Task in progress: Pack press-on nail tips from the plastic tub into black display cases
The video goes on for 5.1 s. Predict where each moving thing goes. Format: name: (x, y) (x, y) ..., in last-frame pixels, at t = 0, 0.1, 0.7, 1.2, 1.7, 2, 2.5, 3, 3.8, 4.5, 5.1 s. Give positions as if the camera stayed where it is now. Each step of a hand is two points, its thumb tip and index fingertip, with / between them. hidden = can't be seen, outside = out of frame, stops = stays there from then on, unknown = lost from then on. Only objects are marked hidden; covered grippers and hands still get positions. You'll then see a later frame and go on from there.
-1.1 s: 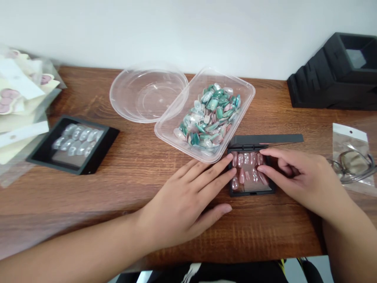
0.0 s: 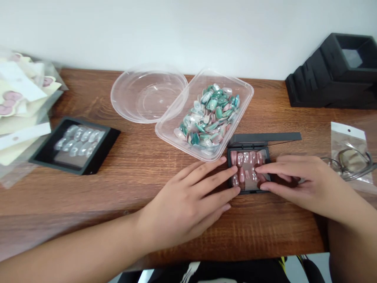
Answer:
black display case with pink nail tips: (250, 169) (250, 169) (249, 168) (249, 168) (251, 168) (251, 170) (251, 171) (249, 176) (245, 176) (242, 174) (241, 175)
left hand: (227, 202)/(239, 190) (227, 202)/(239, 190) (231, 211)/(240, 187) (226, 203)/(239, 189) (225, 205)/(236, 197) (223, 204)/(233, 185) (224, 200)/(234, 175) (223, 200)/(230, 172) (216, 199)/(235, 197) (218, 197)/(233, 192) (224, 206)/(234, 194)
right hand: (264, 183)/(255, 171) (263, 183)/(255, 172) (263, 180)/(260, 171) (263, 183)/(261, 172) (289, 154)/(292, 154) (287, 155)/(302, 117) (286, 153)/(281, 132) (286, 160)/(277, 148) (283, 175)/(267, 180) (262, 205)/(261, 193) (261, 197)/(261, 198)

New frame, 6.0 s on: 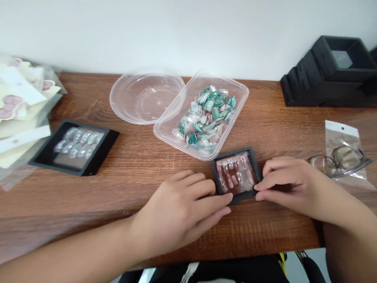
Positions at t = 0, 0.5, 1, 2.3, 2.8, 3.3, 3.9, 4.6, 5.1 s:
black display case with pink nail tips: (237, 175) (239, 174) (237, 176) (243, 213) (238, 213) (234, 194) (226, 186) (234, 219) (222, 217)
left hand: (227, 206)/(230, 201) (226, 204)/(233, 195) (225, 205)/(232, 199) (237, 254)/(235, 217) (227, 231)/(235, 209) (223, 204)/(229, 191) (227, 196)/(240, 194) (215, 209)/(222, 210) (215, 212)/(221, 203)
right hand: (255, 195)/(256, 197) (257, 194)/(262, 192) (259, 190)/(261, 194) (264, 218)/(256, 198) (260, 223)/(261, 215) (251, 188)/(255, 188) (243, 202)/(249, 185) (250, 194)/(243, 203) (256, 188)/(239, 154)

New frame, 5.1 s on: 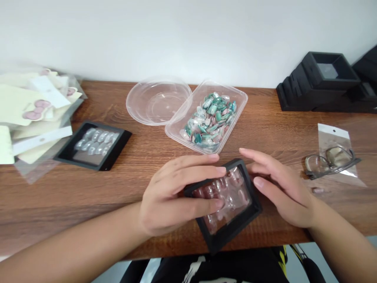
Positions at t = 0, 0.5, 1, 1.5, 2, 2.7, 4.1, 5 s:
black display case with pink nail tips: (224, 203) (228, 191) (237, 193) (239, 208) (240, 214) (234, 215) (237, 196) (239, 203)
left hand: (218, 199)/(223, 191) (217, 198)/(227, 194) (215, 188)/(230, 181) (214, 199)/(229, 190) (217, 205)/(231, 193) (224, 230)/(228, 238) (227, 210)/(241, 212) (235, 247)/(252, 201)
right hand: (254, 181)/(238, 149) (246, 197)/(250, 168) (248, 175)/(242, 155) (248, 180)/(239, 175) (249, 189)/(240, 179) (247, 197)/(239, 178) (251, 175)/(250, 162) (247, 178)/(240, 168)

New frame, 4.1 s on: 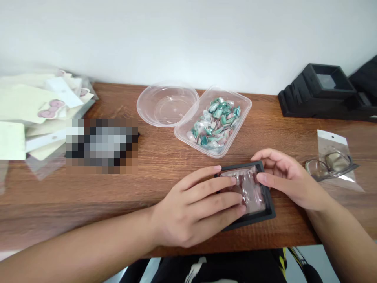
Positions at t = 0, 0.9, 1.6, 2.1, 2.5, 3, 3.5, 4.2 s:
black display case with pink nail tips: (243, 195) (243, 202) (240, 203) (223, 202) (120, 213) (75, 174) (79, 162) (79, 162)
left hand: (232, 209)/(245, 211) (238, 246)/(255, 202) (241, 264)/(256, 214) (231, 239)/(235, 194) (144, 228)/(138, 198) (101, 188)/(101, 154) (153, 214)/(168, 204) (264, 244)/(281, 214)
right hand: (255, 177)/(253, 164) (251, 180)/(243, 170) (254, 170)/(249, 165) (256, 172)/(251, 167) (258, 173)/(250, 169) (258, 174)/(249, 169) (258, 171)/(252, 169) (321, 122)/(310, 119)

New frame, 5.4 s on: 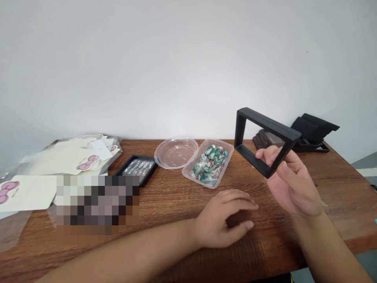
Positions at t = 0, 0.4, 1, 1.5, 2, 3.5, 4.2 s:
empty black display case: (266, 141) (245, 174) (240, 194) (234, 191) (234, 189) (238, 203) (243, 207)
left hand: (252, 226)/(259, 210) (239, 214)/(228, 211) (239, 199)/(235, 205) (229, 210)/(225, 214) (230, 209)/(228, 213) (239, 216)/(234, 214) (246, 212)/(240, 216)
right hand: (277, 162)/(274, 164) (254, 177)/(255, 182) (240, 204)/(248, 203) (231, 214)/(244, 214) (228, 215)/(241, 213) (242, 197)/(247, 214) (241, 210)/(253, 217)

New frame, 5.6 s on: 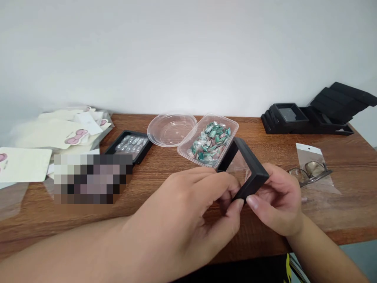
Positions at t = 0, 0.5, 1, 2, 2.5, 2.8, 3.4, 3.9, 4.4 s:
empty black display case: (242, 173) (241, 168) (238, 174) (238, 171) (237, 169) (237, 170) (235, 166) (231, 162) (236, 164)
left hand: (238, 204)/(238, 209) (237, 197)/(238, 202) (231, 198)/(231, 201) (229, 202)/(233, 211) (229, 196)/(231, 212) (228, 197)/(230, 215) (227, 196)/(228, 207) (227, 193)/(226, 210) (234, 194)/(231, 208)
right hand: (243, 199)/(247, 196) (245, 194)/(246, 189) (240, 199)/(238, 194) (239, 202)/(239, 200) (240, 198)/(241, 199) (237, 200)/(237, 200) (239, 190)/(240, 190) (237, 189)/(234, 185) (241, 192)/(238, 186)

